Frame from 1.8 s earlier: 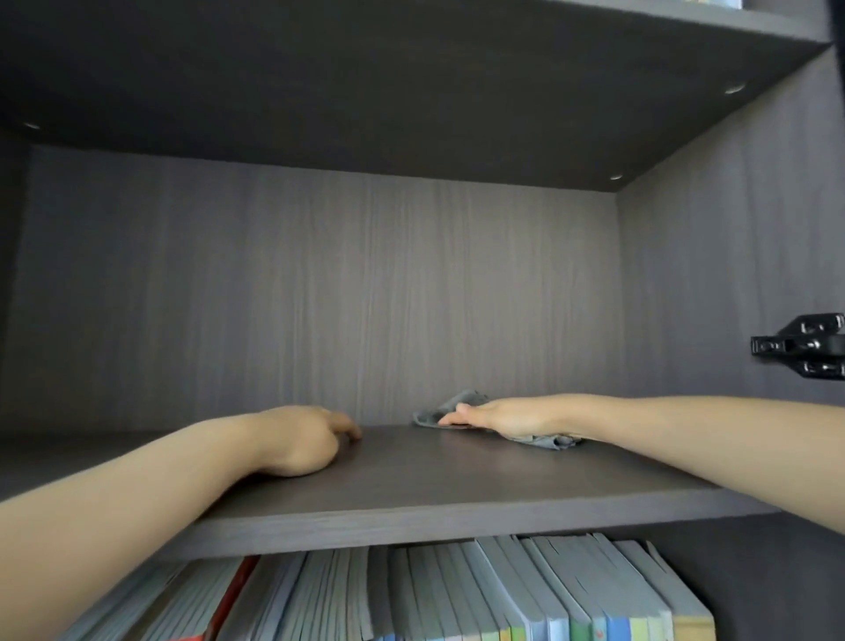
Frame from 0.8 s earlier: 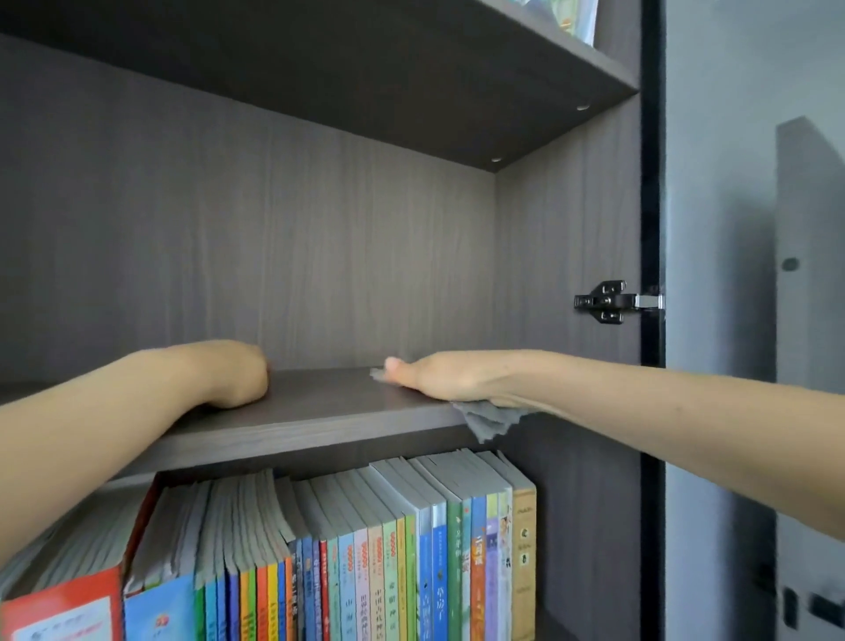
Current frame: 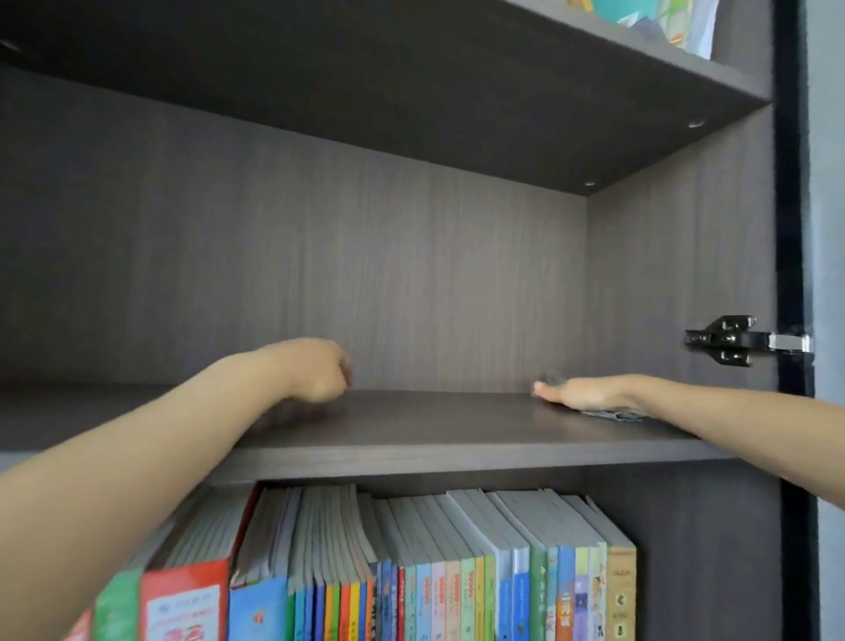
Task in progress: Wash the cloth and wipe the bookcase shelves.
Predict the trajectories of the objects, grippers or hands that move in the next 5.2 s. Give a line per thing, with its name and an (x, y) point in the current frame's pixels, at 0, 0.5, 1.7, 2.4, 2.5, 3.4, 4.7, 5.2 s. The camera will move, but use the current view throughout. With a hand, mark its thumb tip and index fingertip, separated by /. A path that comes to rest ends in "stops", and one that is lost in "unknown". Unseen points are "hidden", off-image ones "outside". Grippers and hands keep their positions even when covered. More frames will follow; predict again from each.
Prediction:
gray cleaning cloth: (594, 407) (147, 425) (272, 405) (443, 475) (592, 467) hidden hidden hidden
left hand: (329, 374)/(350, 375) outside outside (229, 324)/(309, 334) (311, 348)/(380, 360) unknown
right hand: (533, 384)/(551, 385) outside (172, 462)/(207, 427) (417, 438)/(399, 430) (574, 428)/(549, 433) unknown

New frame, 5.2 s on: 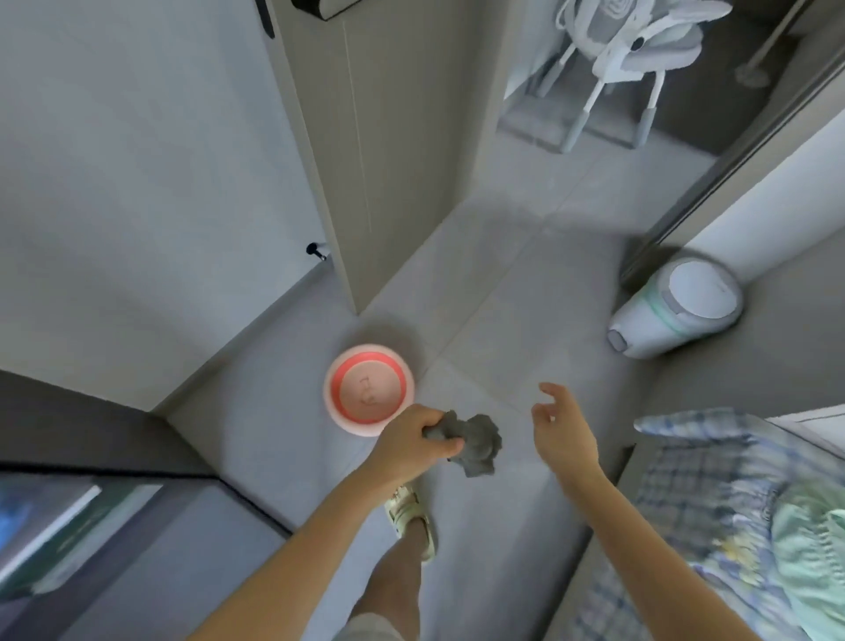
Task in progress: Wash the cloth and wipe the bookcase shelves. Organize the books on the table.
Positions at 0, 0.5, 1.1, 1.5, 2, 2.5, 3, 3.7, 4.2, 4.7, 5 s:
gray cleaning cloth: (470, 441) (418, 371) (412, 404) (409, 410) (408, 399) (408, 399) hidden hidden hidden hidden hidden
left hand: (471, 439)/(454, 442) (415, 351)/(415, 348) (397, 397)/(398, 387) (391, 410)/(383, 401) (382, 402)/(382, 402) (340, 519)/(346, 505) unknown
right hand: (538, 409)/(534, 388) (412, 349)/(403, 365) (418, 405)/(415, 398) (418, 408)/(424, 407) (414, 387)/(412, 390) (341, 457)/(350, 460) unknown

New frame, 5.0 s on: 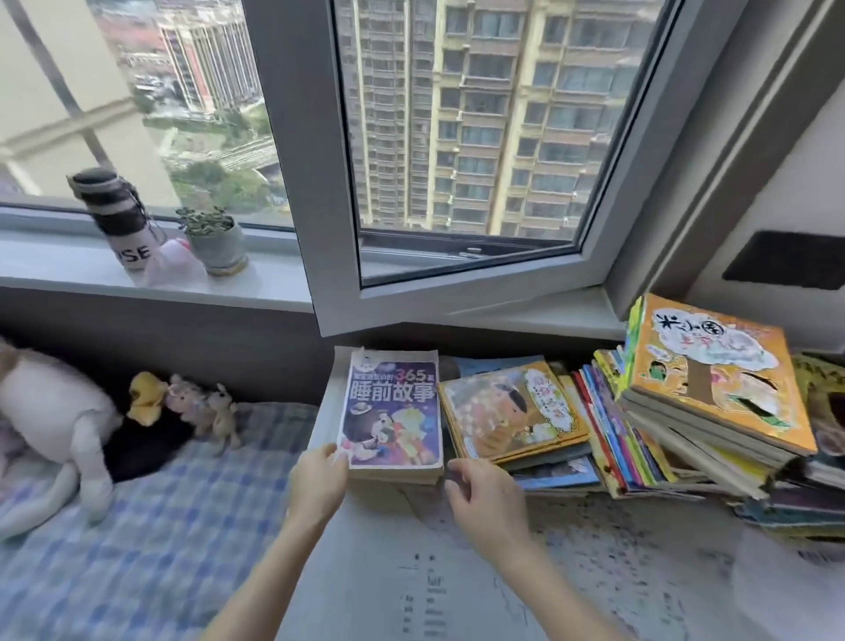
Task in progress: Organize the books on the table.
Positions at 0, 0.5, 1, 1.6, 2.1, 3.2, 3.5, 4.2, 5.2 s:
purple bedtime story book: (391, 412) (405, 412) (408, 373) (404, 399) (404, 401) (409, 406) (408, 409) (366, 387) (366, 387)
green tiger story book: hidden hidden (384, 415) (385, 402) (386, 403) (378, 413) (358, 418) stops
white composition books with pink 8: hidden hidden hidden (342, 390) (342, 387) (342, 403) (301, 399) (273, 454) (414, 499)
left hand: (342, 453)/(348, 465) (350, 438)/(351, 429) (368, 448)/(356, 449) (387, 427)/(369, 430) (385, 430)/(367, 427) (369, 421)/(358, 420) (309, 412)/(301, 416) (261, 501)/(246, 467) (351, 447)/(347, 460)
right hand: (446, 469)/(443, 455) (405, 505)/(400, 448) (423, 408)/(428, 391) (381, 489)/(416, 433) (403, 493)/(425, 444) (396, 487)/(419, 446) (390, 537)/(414, 464) (334, 486)/(361, 464) (451, 544)/(457, 505)

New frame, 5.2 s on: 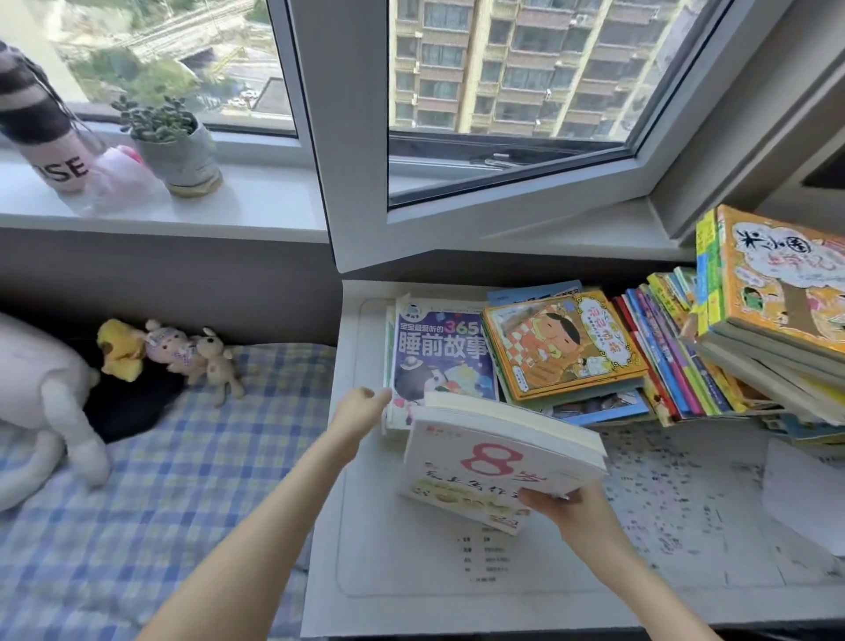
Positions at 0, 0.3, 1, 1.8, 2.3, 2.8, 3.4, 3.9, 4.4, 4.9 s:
purple bedtime story book: (442, 359) (447, 352) (379, 357) stops
green tiger story book: (391, 370) (397, 352) (373, 424) hidden hidden hidden hidden hidden hidden hidden
white composition books with pink 8: (495, 463) (513, 453) (505, 452) (372, 550) (421, 516) stops
orange detective picture books: (564, 342) (564, 342) (564, 342) (564, 342) (564, 342) (563, 386) (651, 512) (544, 552) (521, 432) (521, 432)
green detective picture book: hidden hidden hidden hidden hidden hidden (532, 403) (491, 357) (523, 479) (532, 565)
teal ladybug flower book: hidden hidden hidden hidden hidden hidden hidden hidden (503, 403) (465, 398)
left hand: (387, 394)/(385, 409) (432, 370)/(415, 400) (343, 356)/(328, 378) (349, 366)/(348, 358) (508, 325)/(479, 338) (509, 379)/(501, 397) (492, 393)/(495, 405) (452, 377)/(450, 376) (488, 471)/(496, 430) (421, 406)/(432, 408)
right hand: (520, 494)/(523, 454) (536, 492)/(544, 456) (535, 482)/(541, 454) (418, 503)/(451, 511) (568, 404)/(561, 415) (561, 417)/(572, 446) (673, 545)/(663, 535) (568, 572)/(569, 575) (552, 500)/(558, 489) (557, 572)/(555, 539)

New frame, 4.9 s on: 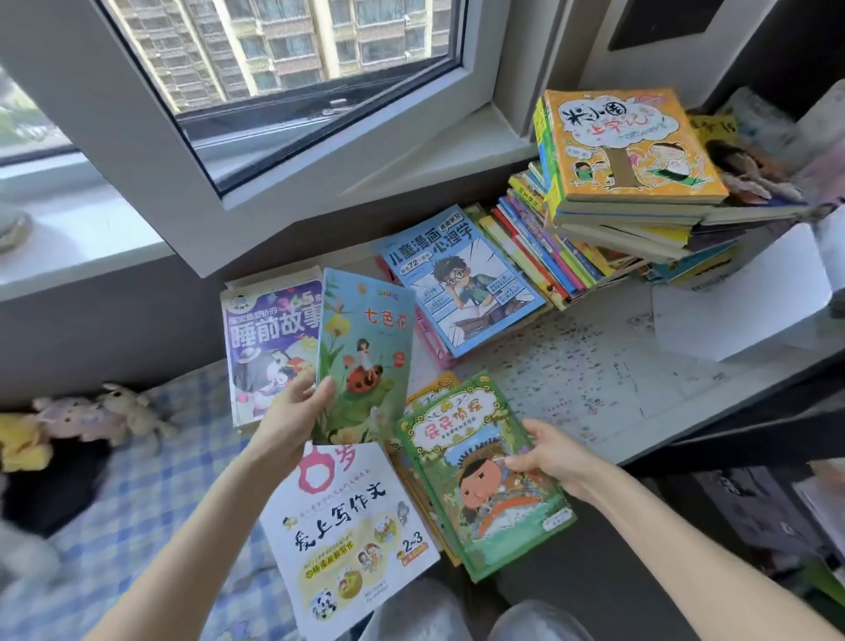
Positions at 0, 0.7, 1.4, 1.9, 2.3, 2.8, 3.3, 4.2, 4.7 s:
green detective picture book: (486, 473) (458, 458) stops
teal ladybug flower book: (364, 357) (416, 349) (395, 293) (359, 276) (355, 321) stops
blue psychology comic book: (461, 280) (461, 280) (461, 280) (467, 257) (474, 222) (483, 229) (501, 231) (448, 294) (398, 306)
stack of books with olive illustrated cover: hidden hidden hidden (439, 253) (439, 253) (453, 242) (417, 231) (293, 327) (256, 353)
left hand: (333, 380)/(346, 377) (370, 391)/(383, 391) (368, 335)/(363, 334) (328, 333)/(322, 325) (386, 314)/(391, 313) (453, 268)/(435, 296) (397, 285)/(379, 297) (299, 349)/(297, 353) (299, 344)/(290, 349)
right hand: (503, 470)/(496, 444) (452, 382)/(446, 379) (451, 342)/(451, 339) (476, 298)/(473, 295) (511, 268)/(505, 284) (518, 277)/(509, 278) (532, 280)/(523, 277) (447, 338)/(436, 306) (387, 297)/(395, 330)

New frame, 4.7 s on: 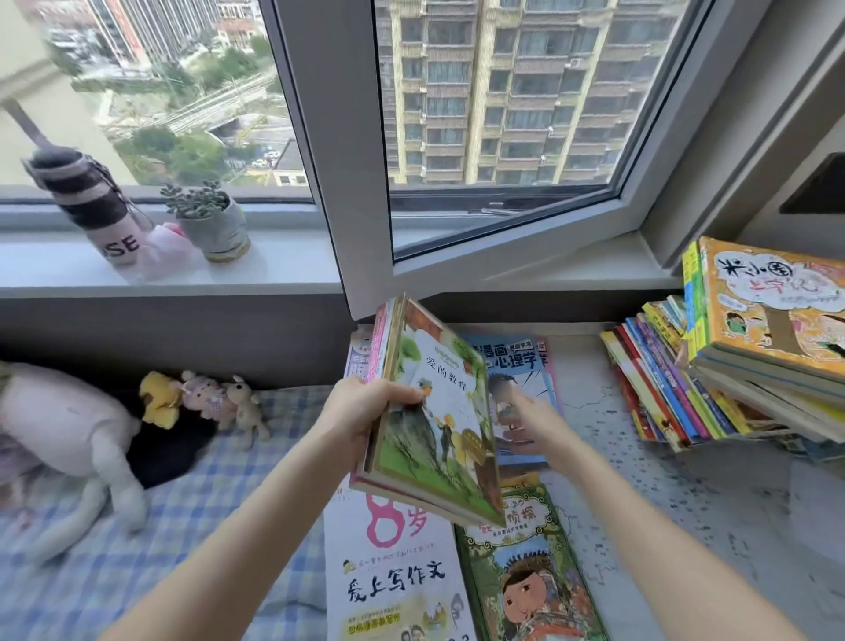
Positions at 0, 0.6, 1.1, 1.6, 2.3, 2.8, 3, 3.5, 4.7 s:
teal ladybug flower book: (500, 406) (500, 406) (500, 406) (477, 383) (498, 344) (515, 312) (500, 303) (471, 306) (669, 406)
blue psychology comic book: (512, 394) (520, 398) (520, 398) (521, 393) (527, 363) (566, 350) (566, 349) (545, 376) (494, 377)
pink psychology comic book: (548, 370) (548, 370) (548, 370) (556, 370) (520, 286) (579, 303) (580, 291) (567, 298) hidden
stack of books with olive illustrated cover: (433, 412) (603, 514) (624, 597) (599, 513) stops
left hand: (425, 402)/(412, 403) (545, 510)/(525, 514) (537, 515)/(509, 522) (442, 404)/(434, 409) (509, 396)/(498, 369) (496, 353)/(492, 353) (457, 318)/(454, 326) (417, 302)/(419, 316) (569, 394)/(570, 414)
right hand: (501, 381)/(496, 412) (622, 478)/(613, 466) (624, 574)/(624, 570) (565, 419)/(582, 411) (539, 400)/(552, 389) (586, 370)/(590, 361) (588, 366)/(593, 356) (567, 365)/(565, 360) (669, 439)/(634, 435)

